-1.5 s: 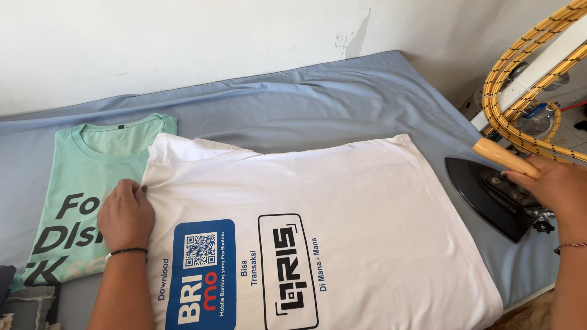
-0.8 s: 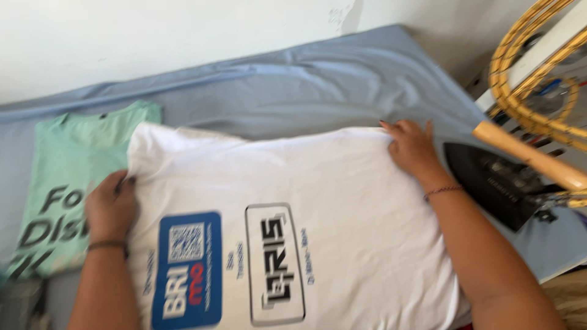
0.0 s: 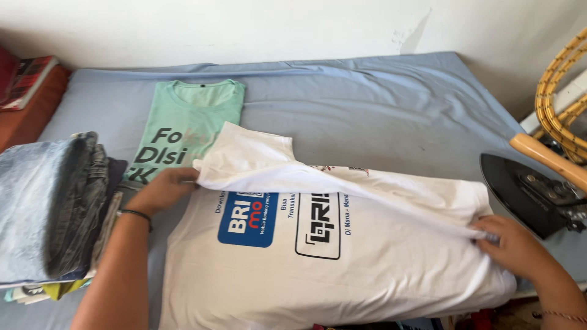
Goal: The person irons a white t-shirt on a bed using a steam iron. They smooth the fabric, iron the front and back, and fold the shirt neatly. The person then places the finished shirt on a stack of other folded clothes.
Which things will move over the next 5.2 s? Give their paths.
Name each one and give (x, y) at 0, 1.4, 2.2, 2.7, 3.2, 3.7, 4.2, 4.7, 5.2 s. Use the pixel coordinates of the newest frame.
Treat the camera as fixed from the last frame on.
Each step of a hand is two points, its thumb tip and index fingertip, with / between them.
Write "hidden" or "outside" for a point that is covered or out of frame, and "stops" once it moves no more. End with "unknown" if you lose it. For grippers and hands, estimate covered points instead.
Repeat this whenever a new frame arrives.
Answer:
left hand: (197, 187)/(208, 177) (194, 170)/(200, 163) (194, 163)/(188, 165) (191, 164)/(187, 167) (205, 162)/(195, 147) (355, 208)/(354, 176) (350, 221)/(346, 179) (353, 220)/(348, 179) (356, 225)/(350, 181)
right hand: (475, 244)/(470, 225) (365, 237)/(363, 223) (469, 230)/(483, 235) (483, 206)/(495, 216) (478, 191)/(495, 182) (384, 220)/(391, 187) (477, 184)/(481, 185) (483, 169)/(493, 175) (557, 188)/(579, 186)

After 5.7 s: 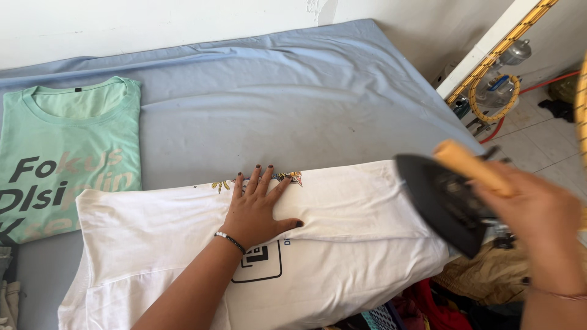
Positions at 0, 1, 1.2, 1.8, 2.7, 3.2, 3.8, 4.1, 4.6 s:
white printed t-shirt: (271, 252) (271, 252) (271, 252) (271, 252) (266, 255) (266, 258) (261, 260) (257, 265) (247, 275)
black steam iron with wooden handle: (449, 197) (386, 187) (378, 204) (350, 206) (302, 193) (268, 191) (242, 200) (233, 221) (212, 213)
left hand: (302, 224)/(287, 178) (301, 226)/(286, 178) (301, 225)/(286, 179) (284, 226)/(276, 194) (200, 182)/(197, 170) (189, 176)/(195, 178) (190, 176)/(196, 178) (189, 174)/(195, 176) (148, 167)/(157, 159)
right hand: (477, 184)/(491, 164) (397, 173)/(403, 153) (395, 192)/(387, 174) (367, 189)/(359, 173) (312, 175)/(313, 157) (280, 170)/(279, 152) (252, 178)/(248, 159) (245, 201)/(235, 182) (211, 190)/(206, 166)

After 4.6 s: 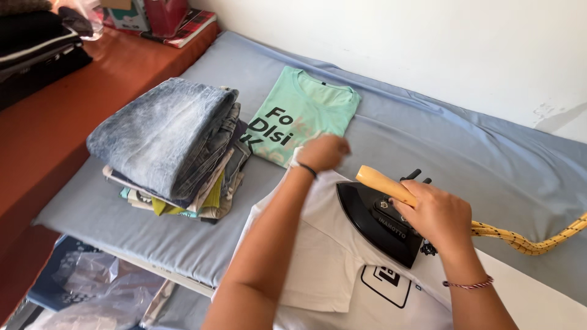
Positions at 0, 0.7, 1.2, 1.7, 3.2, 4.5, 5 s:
white printed t-shirt: (381, 280) (360, 255) (372, 252) (364, 267) (393, 282) stops
black steam iron with wooden handle: (383, 215) (368, 205) (335, 176) (331, 209) (388, 231) (486, 266) (563, 320)
left hand: (341, 155)/(348, 152) (301, 148)/(295, 143) (297, 145)/(296, 143) (301, 146)/(297, 142) (332, 181)/(342, 167) (326, 194)/(336, 169) (328, 195)/(338, 171)
right hand: (394, 199)/(402, 180) (387, 194)/(387, 171) (346, 167)/(347, 144) (346, 200)/(341, 174) (407, 225)/(408, 197) (503, 261)/(507, 233) outside

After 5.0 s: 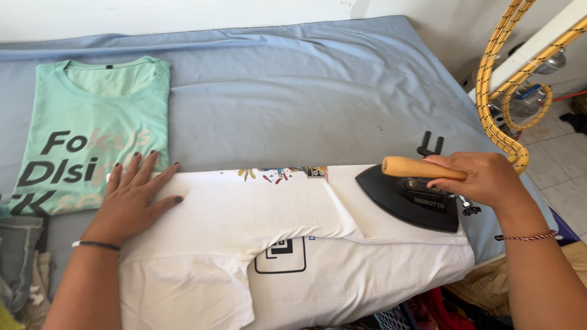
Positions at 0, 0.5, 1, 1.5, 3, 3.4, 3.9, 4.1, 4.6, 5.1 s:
black steam iron with wooden handle: (413, 194) (302, 207) (181, 242) (151, 310) (180, 199) (236, 195) (388, 186) (422, 190) (337, 168) (241, 129)
left hand: (179, 200)/(176, 166) (176, 197)/(173, 163) (176, 188)/(175, 158) (174, 186)/(176, 154) (151, 164)/(164, 149) (160, 188)/(170, 164) (150, 192)/(163, 168) (157, 195)/(169, 170) (161, 201)/(166, 170) (163, 190)/(170, 164)
right hand: (430, 187)/(428, 158) (313, 203)/(301, 176) (186, 233)/(163, 210) (171, 314)/(136, 297) (177, 184)/(165, 154) (245, 182)/(233, 152) (408, 180)/(407, 151) (444, 178)/(448, 155) (346, 152)/(351, 132) (241, 132)/(234, 107)

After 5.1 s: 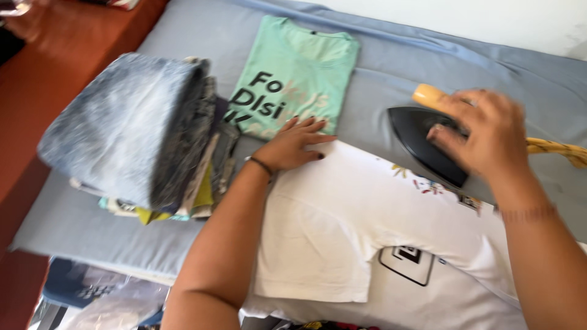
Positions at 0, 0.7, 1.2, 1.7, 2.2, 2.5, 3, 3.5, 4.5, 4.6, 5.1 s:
white printed t-shirt: (399, 252) (399, 241) (396, 238) (400, 245) (399, 235) (388, 231) (372, 245) (369, 250) (366, 245) (367, 245) (367, 238)
black steam iron with wooden handle: (431, 136) (444, 137) (444, 137) (444, 137) (439, 142) (453, 131) (366, 185) (330, 197) (320, 190) (319, 194) (327, 184)
left hand: (320, 158)/(334, 138) (310, 115)/(322, 135) (307, 138)/(304, 132) (318, 168)/(329, 137) (308, 143)/(314, 121) (303, 139)/(309, 125) (304, 137)/(306, 127) stops
right hand: (432, 138)/(441, 114) (373, 159)/(360, 155) (365, 173)/(365, 145) (325, 230)/(312, 187) (463, 134)/(478, 121) (485, 123)/(505, 110) (394, 173)/(403, 152) (357, 180)/(364, 155) (355, 181)/(349, 148) (355, 185)/(347, 149) (365, 174)/(359, 141)

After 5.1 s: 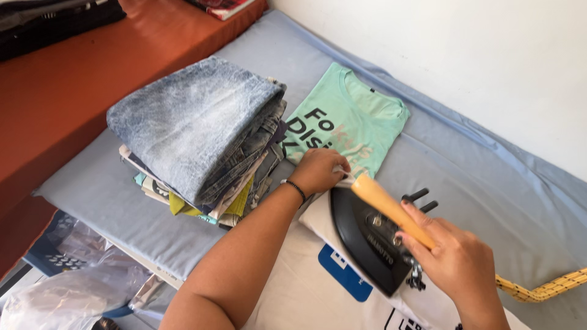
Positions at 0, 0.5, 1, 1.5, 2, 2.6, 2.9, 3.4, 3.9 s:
white printed t-shirt: (376, 298) (385, 296) (378, 305) (400, 307) (409, 312) outside (410, 326) (417, 320) (403, 309)
black steam iron with wooden handle: (374, 232) (372, 230) (364, 249) (407, 242) (467, 212) (493, 227) stops
left hand: (342, 175)/(345, 171) (345, 165)/(347, 162) (343, 180)/(349, 164) (339, 183)/(348, 166) (336, 184)/(344, 165) (339, 189)/(338, 175) (335, 172)/(337, 164) (352, 173)/(356, 150) (320, 223)/(334, 194)
right hand: (402, 235)/(406, 202) (395, 230)/(402, 198) (386, 248)/(387, 216) (430, 241)/(431, 212) (481, 211)/(502, 186) outside outside outside outside

